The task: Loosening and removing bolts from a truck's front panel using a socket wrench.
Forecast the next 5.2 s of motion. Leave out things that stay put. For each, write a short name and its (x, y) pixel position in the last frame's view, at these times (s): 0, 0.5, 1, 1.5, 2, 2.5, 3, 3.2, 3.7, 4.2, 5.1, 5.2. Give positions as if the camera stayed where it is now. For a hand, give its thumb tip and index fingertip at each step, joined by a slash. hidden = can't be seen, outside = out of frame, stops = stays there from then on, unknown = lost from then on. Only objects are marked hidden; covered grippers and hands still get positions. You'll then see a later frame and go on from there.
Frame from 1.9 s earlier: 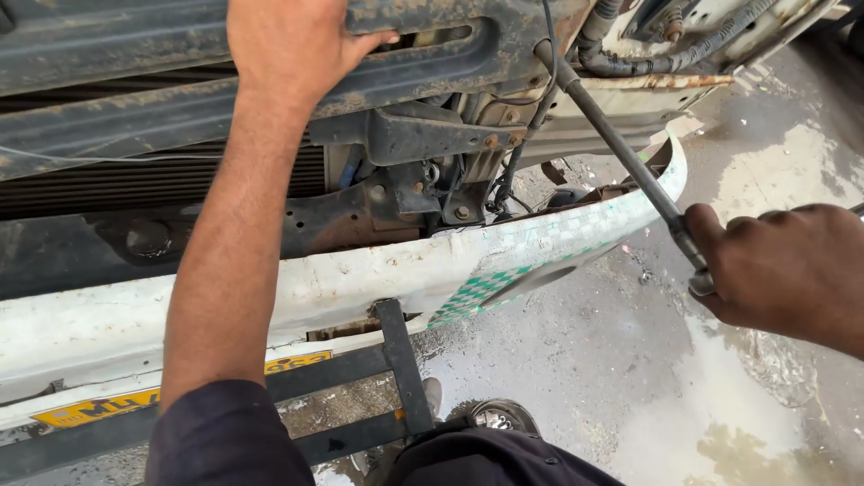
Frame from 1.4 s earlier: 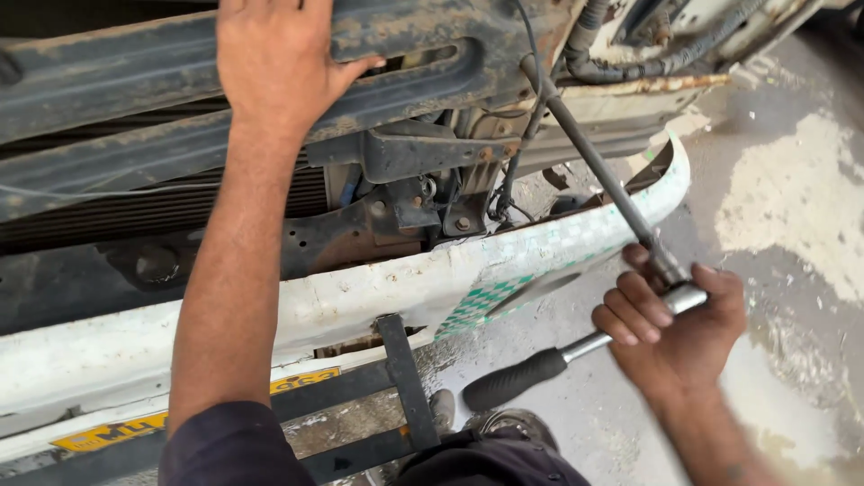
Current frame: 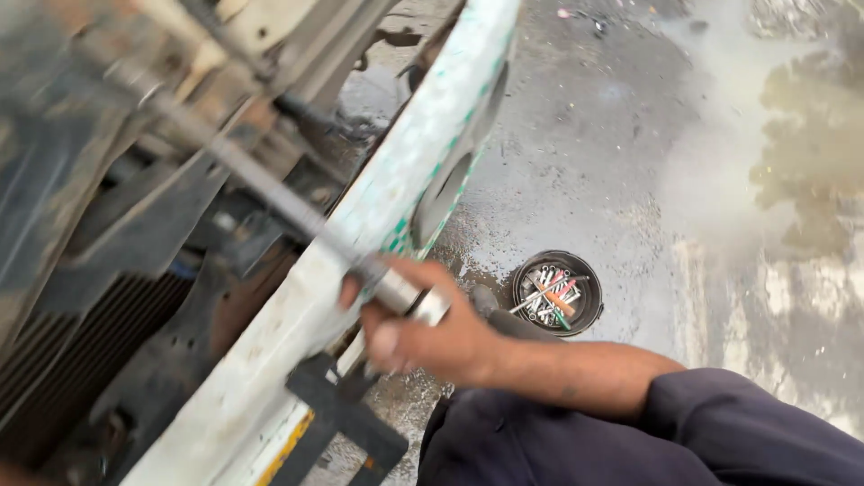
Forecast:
ratchet socket wrench with long extension bar: (367, 273) (387, 286) (403, 295) (371, 286) (373, 256) (377, 269) (354, 308) (367, 304) (325, 350) (393, 273) (369, 319) (371, 302)

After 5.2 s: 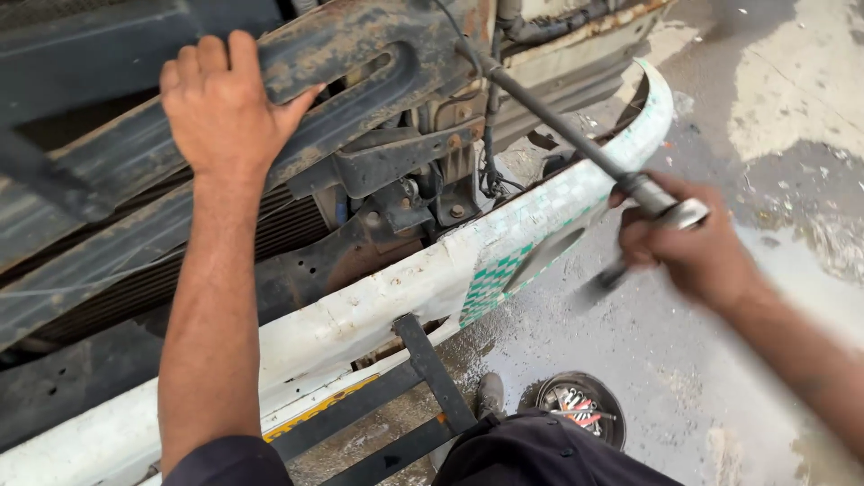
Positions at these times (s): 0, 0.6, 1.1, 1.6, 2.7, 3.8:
ratchet socket wrench with long extension bar: (635, 186) (625, 214) (659, 226) (622, 207) (638, 165) (593, 185)
right hand: (616, 250)/(614, 216) (639, 266)/(642, 243) (657, 269)/(641, 249) (621, 254)/(601, 231) (689, 178)/(604, 172) (657, 207)/(607, 177)

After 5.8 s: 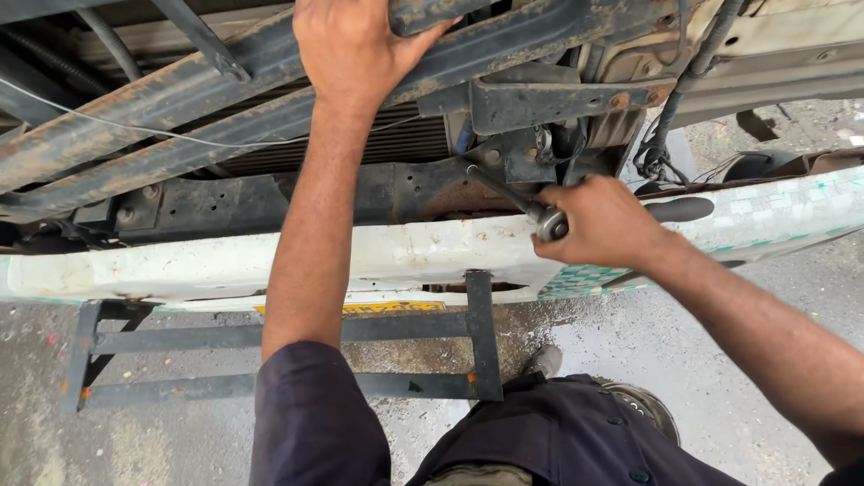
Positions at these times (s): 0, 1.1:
ratchet socket wrench with long extension bar: (540, 216) (565, 231)
right hand: (545, 245)/(552, 222) (635, 25)/(673, 11)

